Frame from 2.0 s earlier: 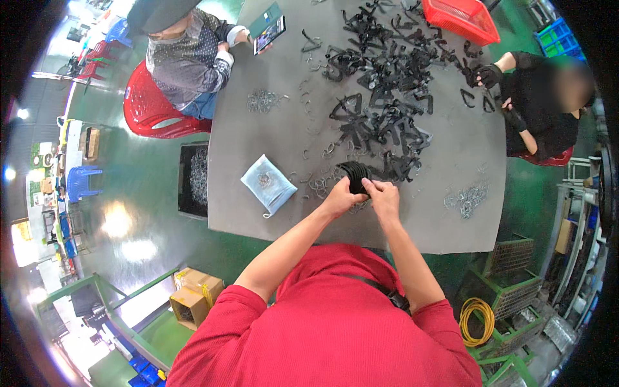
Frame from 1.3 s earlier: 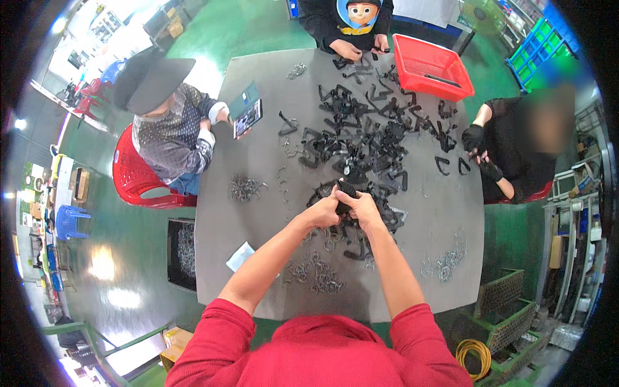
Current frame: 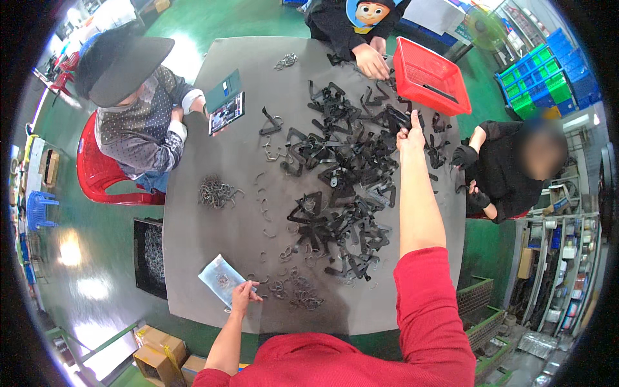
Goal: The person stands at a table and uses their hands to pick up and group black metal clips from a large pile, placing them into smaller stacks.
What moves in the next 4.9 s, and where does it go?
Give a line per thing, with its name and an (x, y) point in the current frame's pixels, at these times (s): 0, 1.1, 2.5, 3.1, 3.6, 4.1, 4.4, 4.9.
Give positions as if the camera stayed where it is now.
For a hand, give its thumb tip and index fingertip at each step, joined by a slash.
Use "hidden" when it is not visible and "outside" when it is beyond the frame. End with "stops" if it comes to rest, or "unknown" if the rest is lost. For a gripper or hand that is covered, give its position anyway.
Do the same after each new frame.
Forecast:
stack of black metal clips: hidden hidden (324, 274) (318, 295) (308, 289) (317, 276) (327, 285) (308, 277)
black metal clip: hidden (339, 270) (339, 270) (339, 270) (333, 269) (326, 277) hidden hidden
left hand: (249, 281)/(258, 284) (253, 279)/(259, 283) (319, 264)/(322, 269) (315, 281)/(318, 287) (311, 281)/(311, 285) (318, 278)/(312, 278) (329, 289)/(328, 290) (307, 273)/(310, 274)
right hand: (415, 109)/(409, 116) (374, 218)/(371, 209) (334, 287)/(335, 278) (331, 301)/(329, 299) (338, 265)/(338, 254) (326, 271)/(331, 270) (338, 278)/(339, 274) (382, 261)/(378, 257)

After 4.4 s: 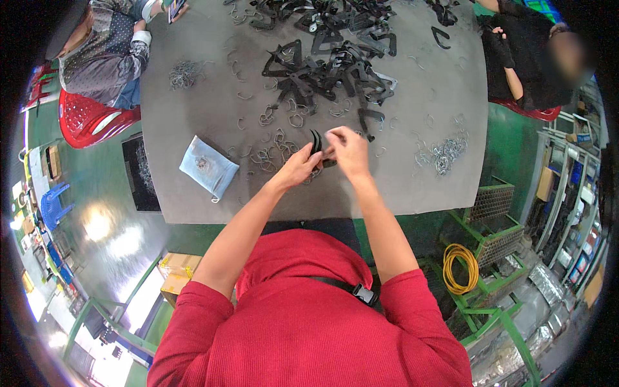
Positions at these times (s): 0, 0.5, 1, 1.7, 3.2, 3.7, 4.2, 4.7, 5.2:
stack of black metal clips: (318, 148) (291, 137) (323, 139) (284, 124) (289, 135) (299, 140) (291, 147) (288, 153) (294, 141)
black metal clip: (368, 119) (376, 117) (327, 126) hidden hidden hidden hidden hidden hidden
left hand: (321, 153)/(322, 156) (289, 131)/(294, 133) (325, 135)/(328, 143) (281, 121)/(291, 125) (291, 132)/(296, 135) (301, 138)/(305, 140) (297, 142)/(303, 147) (292, 150)/(298, 149) (295, 141)/(298, 141)
right hand: (330, 137)/(332, 133) (387, 117)/(382, 113) (331, 120)/(326, 123) (350, 90)/(344, 91) (323, 116)/(322, 133) (322, 127)/(329, 138) (313, 136)/(313, 149) (318, 142)/(321, 152) (334, 100)/(337, 98)

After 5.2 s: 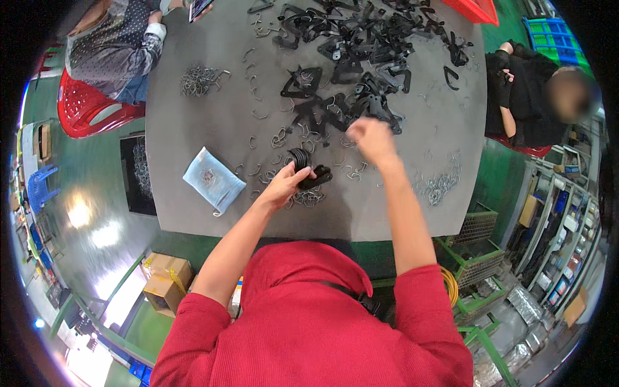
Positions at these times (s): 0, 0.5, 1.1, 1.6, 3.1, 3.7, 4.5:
stack of black metal clips: (308, 168) (309, 167) (333, 167) (314, 173) (323, 166) stops
left hand: (309, 168)/(310, 168) (310, 172)/(315, 172) (330, 156)/(339, 159) (314, 181)/(317, 170) (332, 169)/(333, 165) (328, 181)/(329, 171) (328, 175)/(330, 167)
right hand: (351, 133)/(353, 131) (375, 108)/(380, 102) (340, 183)/(345, 178) (351, 175)/(353, 163) (344, 168)/(341, 171) (351, 144)/(349, 153) (328, 168)/(333, 171)

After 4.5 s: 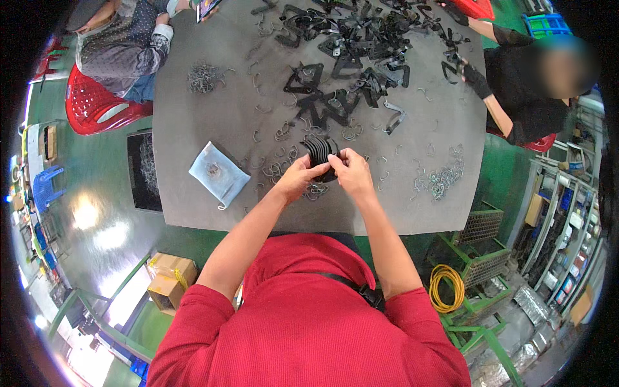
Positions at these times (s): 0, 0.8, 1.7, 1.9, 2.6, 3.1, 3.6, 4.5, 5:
stack of black metal clips: (321, 156) (282, 151) (306, 160) (309, 159) (336, 96) (333, 49) (321, 82) (350, 41) (424, 3)
left hand: (328, 165)/(331, 158) (284, 161)/(286, 151) (310, 185)/(314, 161) (307, 185)/(311, 159) (341, 114)/(314, 55) (314, 61)/(302, 33) (325, 85)/(315, 59) (318, 56)/(296, 41) (235, 166)/(240, 161)
right hand: (329, 159)/(334, 163) (342, 123)/(335, 122) (297, 143)/(305, 140) (294, 144)/(301, 135) (364, 67)/(354, 77) (370, 41)/(361, 46) (344, 85)/(339, 59) (374, 39)/(377, 32) outside/(443, 0)

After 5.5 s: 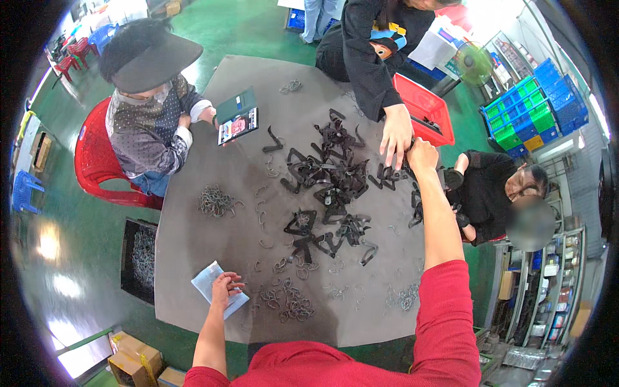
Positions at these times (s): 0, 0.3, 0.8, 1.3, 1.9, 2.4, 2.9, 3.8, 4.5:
stack of black metal clips: hidden hidden hidden (296, 223) (295, 248) (277, 249) (290, 247) (293, 261) (281, 245)
left hand: (229, 278)/(234, 275) (229, 277)/(234, 274) (236, 276)/(241, 274) (289, 225)/(289, 217) (289, 247)/(291, 246) (275, 251)/(278, 250) (284, 243)/(289, 244) (291, 254)/(295, 258) (282, 243)/(284, 246)
right hand: (414, 146)/(418, 147) (410, 149)/(416, 147) (369, 169)/(373, 154) (298, 230)/(299, 221) (301, 242)/(308, 240) (293, 216)/(298, 211) (299, 227)/(295, 229) (303, 249)/(297, 247) (327, 252)/(322, 250)

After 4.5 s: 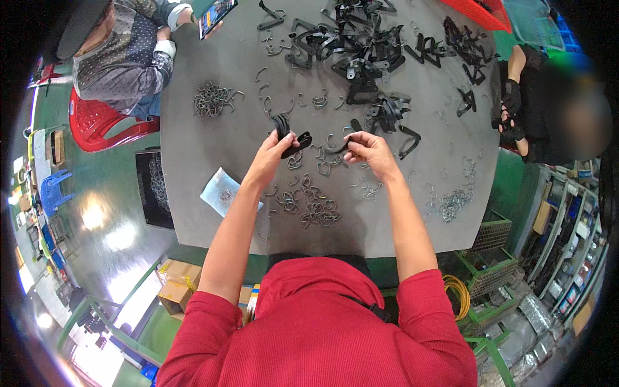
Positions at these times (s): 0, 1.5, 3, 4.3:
stack of black metal clips: (289, 136) (326, 147) (321, 129) (319, 141)
left hand: (289, 134)/(294, 137) (323, 139)/(327, 143) (324, 126)/(326, 122) (320, 138)/(322, 132)
right hand: (351, 143)/(345, 139) (383, 105)/(391, 99) (359, 108)/(367, 109) (389, 134)/(389, 129)

